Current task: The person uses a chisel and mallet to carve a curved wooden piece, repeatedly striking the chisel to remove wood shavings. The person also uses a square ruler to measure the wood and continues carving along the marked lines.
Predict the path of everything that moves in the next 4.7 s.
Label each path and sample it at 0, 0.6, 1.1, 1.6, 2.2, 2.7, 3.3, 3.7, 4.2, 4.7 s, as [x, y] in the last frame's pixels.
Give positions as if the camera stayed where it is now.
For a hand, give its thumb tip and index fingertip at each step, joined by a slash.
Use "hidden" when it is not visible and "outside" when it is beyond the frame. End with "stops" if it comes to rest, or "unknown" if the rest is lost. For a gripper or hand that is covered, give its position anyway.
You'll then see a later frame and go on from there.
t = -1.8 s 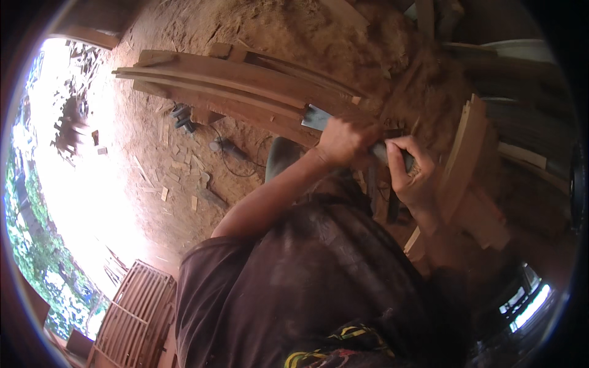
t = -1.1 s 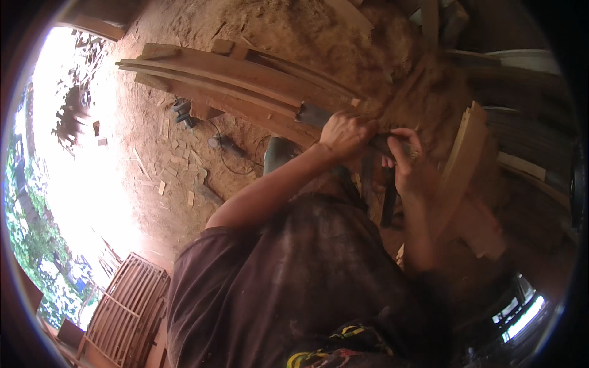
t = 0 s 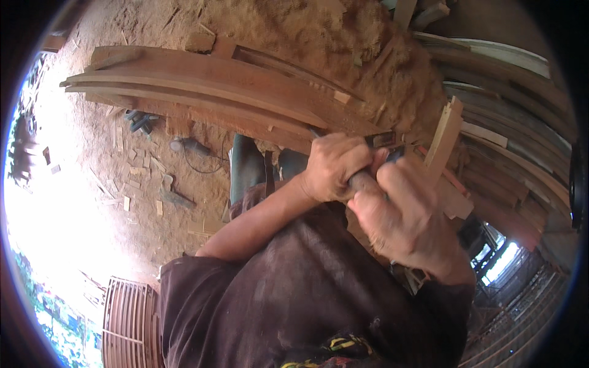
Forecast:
wide chisel with wooden handle: [357, 177] [360, 163] [392, 196] [374, 191] [368, 185] [365, 163] [374, 134] [368, 151] [383, 187] [251, 185]
curved grooved wooden piece: [198, 95] [198, 95] [198, 95] [198, 95] [198, 95] [198, 95] [198, 95] [198, 95] [198, 95] [210, 81]
left hand: [381, 158]/[358, 162] [377, 169]/[370, 150] [404, 216]/[409, 194] [385, 208]/[394, 184] [383, 204]/[386, 175] [381, 174]/[386, 148] [385, 146]/[385, 128] [383, 153]/[383, 134] [383, 204]/[389, 185] [257, 190]/[254, 178]
right hand: [363, 198]/[366, 193] [362, 211]/[366, 205] [416, 227]/[438, 223] [386, 220]/[391, 198] [377, 211]/[379, 188] [372, 174]/[371, 154] [385, 143]/[385, 126] [374, 161]/[377, 147] [466, 184]/[441, 167] [316, 133]/[328, 108]

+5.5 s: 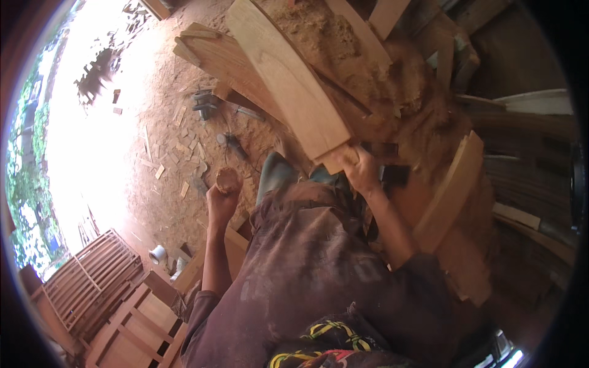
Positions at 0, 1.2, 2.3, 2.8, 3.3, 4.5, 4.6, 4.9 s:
wide chisel with wooden handle: [226, 182] [283, 133] [270, 137] [242, 162] [236, 170] [222, 192] [222, 189] [226, 188]
curved grooved wooden piece: [290, 81] [265, 86] [244, 74] [248, 77] stops
metal try square: [377, 150] [377, 150] [377, 150] [377, 150] [367, 112] [407, 57] [418, 54] [396, 77]
left hand: [240, 179]/[234, 185] [297, 142]/[300, 113] [275, 142]/[271, 110] [253, 167]/[246, 160] [243, 173]/[239, 163] [234, 188]/[233, 188] [233, 188]/[232, 188] [235, 187]/[233, 183]
right hand: [337, 153]/[341, 143] [349, 179]/[353, 177] [313, 133]/[318, 120] [359, 189]/[373, 170] [344, 133]/[354, 132] [387, 74]/[393, 76] [393, 70]/[396, 70] [361, 71]/[365, 60]

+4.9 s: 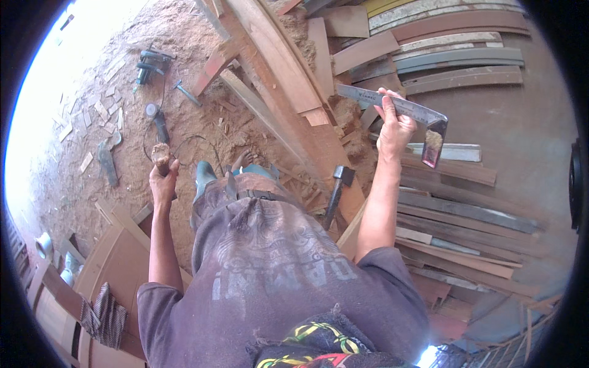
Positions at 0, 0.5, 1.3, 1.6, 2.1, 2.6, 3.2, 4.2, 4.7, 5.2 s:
wide chisel with wooden handle: [162, 162] [157, 179] [157, 173] [169, 156] [268, 76] [339, 32] outside [241, 83] [332, 163] [353, 139]
curved grooved wooden piece: [283, 53] [283, 53] [283, 53] [283, 53] [263, 39] [338, 36] [300, 14] [263, 45] stops
metal try square: [405, 108] [388, 95] [387, 90] [400, 121] [311, 166] [302, 169] [318, 158] [318, 158] [318, 158] hidden
left hand: [175, 162]/[171, 158] [170, 176]/[167, 171] [170, 170]/[167, 165] [179, 157]/[175, 151] [278, 90]/[298, 73] [346, 45]/[345, 30] outside [254, 95]/[255, 84] [330, 184]/[342, 175] [358, 165]/[366, 151]
right hand: [385, 95]/[386, 90] [369, 87]/[371, 83] [368, 84]/[370, 81] [396, 104]/[390, 107] [302, 173]/[306, 180] [304, 176]/[313, 176] [288, 108]/[309, 96] [325, 130]/[337, 126] [351, 189]/[359, 181] [373, 155]/[382, 141]

